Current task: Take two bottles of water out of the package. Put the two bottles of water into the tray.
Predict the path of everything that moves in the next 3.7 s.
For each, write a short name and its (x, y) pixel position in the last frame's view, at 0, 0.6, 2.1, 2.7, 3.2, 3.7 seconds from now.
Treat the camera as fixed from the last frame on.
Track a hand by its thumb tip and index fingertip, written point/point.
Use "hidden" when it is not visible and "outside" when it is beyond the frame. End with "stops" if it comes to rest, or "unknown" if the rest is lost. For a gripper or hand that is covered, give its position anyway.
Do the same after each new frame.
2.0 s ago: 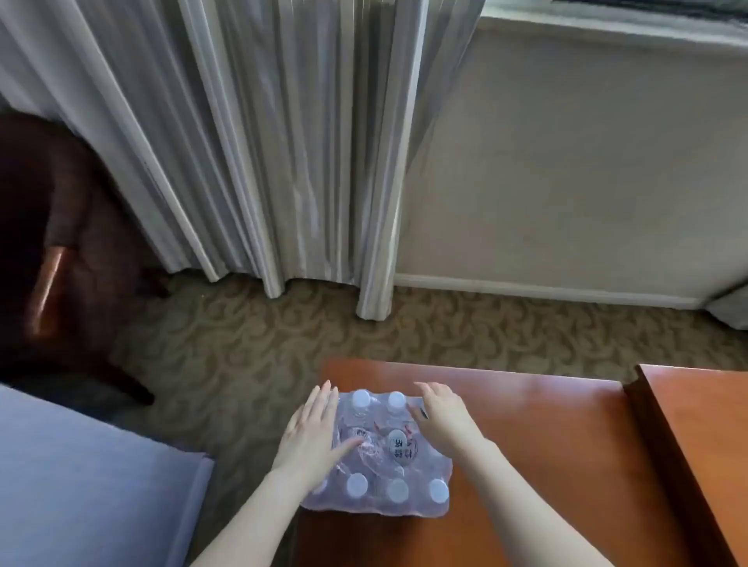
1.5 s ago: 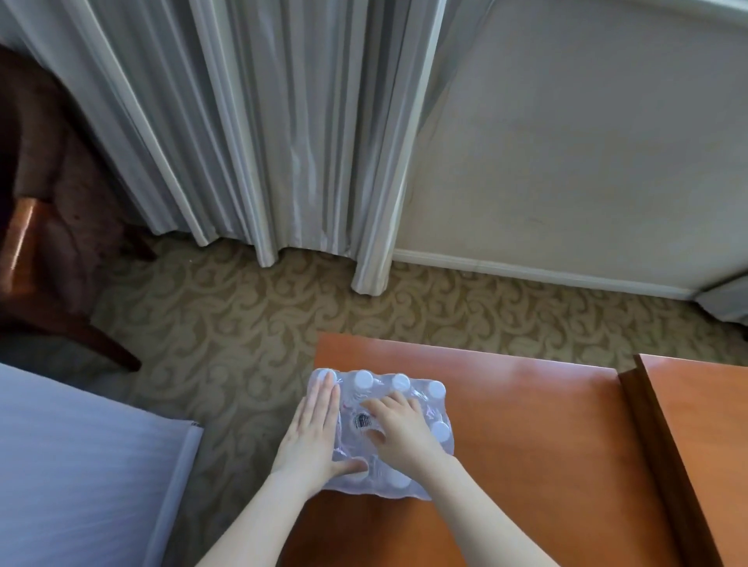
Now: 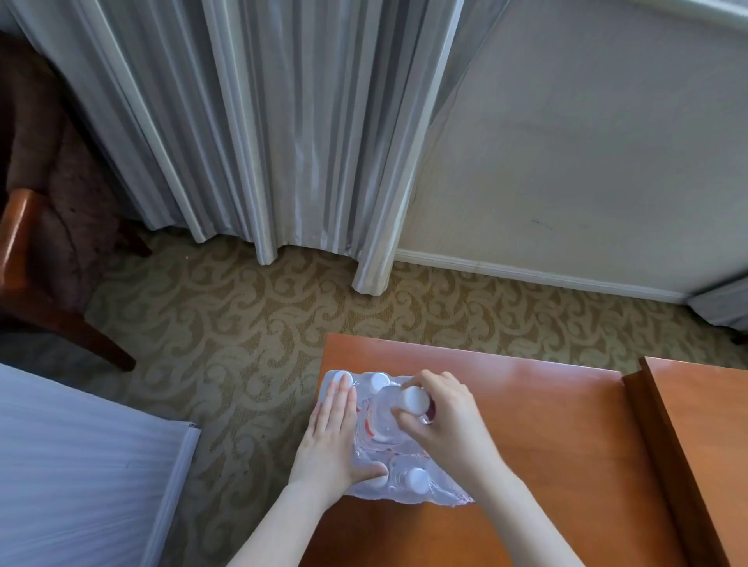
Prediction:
clear water bottle with white cap: (393, 415) (414, 425) (374, 364) (536, 378) outside hidden
clear water bottle with white cap: hidden hidden (462, 397) (705, 460) outside hidden
left hand: (390, 463)/(346, 384) (449, 415)/(463, 375) (409, 322)/(399, 321) (621, 331)/(575, 331) outside unknown
right hand: (399, 409)/(409, 402) (413, 393)/(432, 388) (480, 360)/(483, 344) outside unknown

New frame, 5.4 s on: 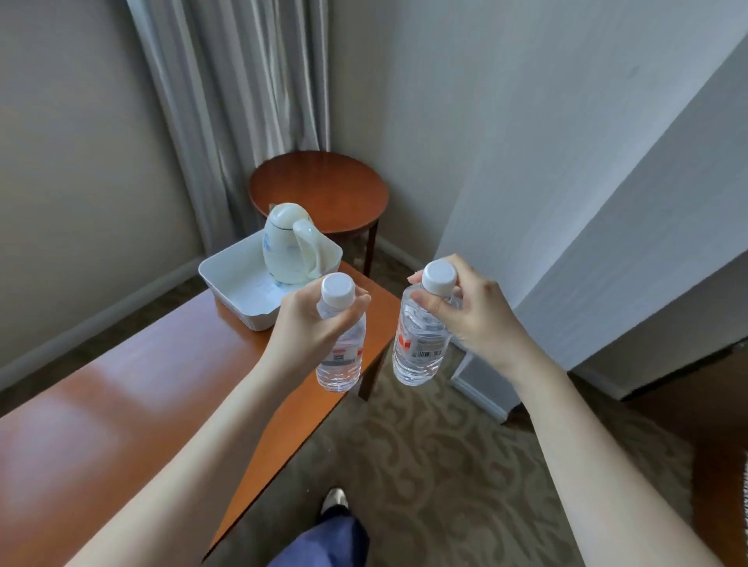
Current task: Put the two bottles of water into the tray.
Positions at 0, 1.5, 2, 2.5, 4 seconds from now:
clear water bottle with white cap: (339, 337) hidden hidden (326, 311) (217, 246)
clear water bottle with white cap: (424, 327) hidden hidden (347, 288) (237, 231)

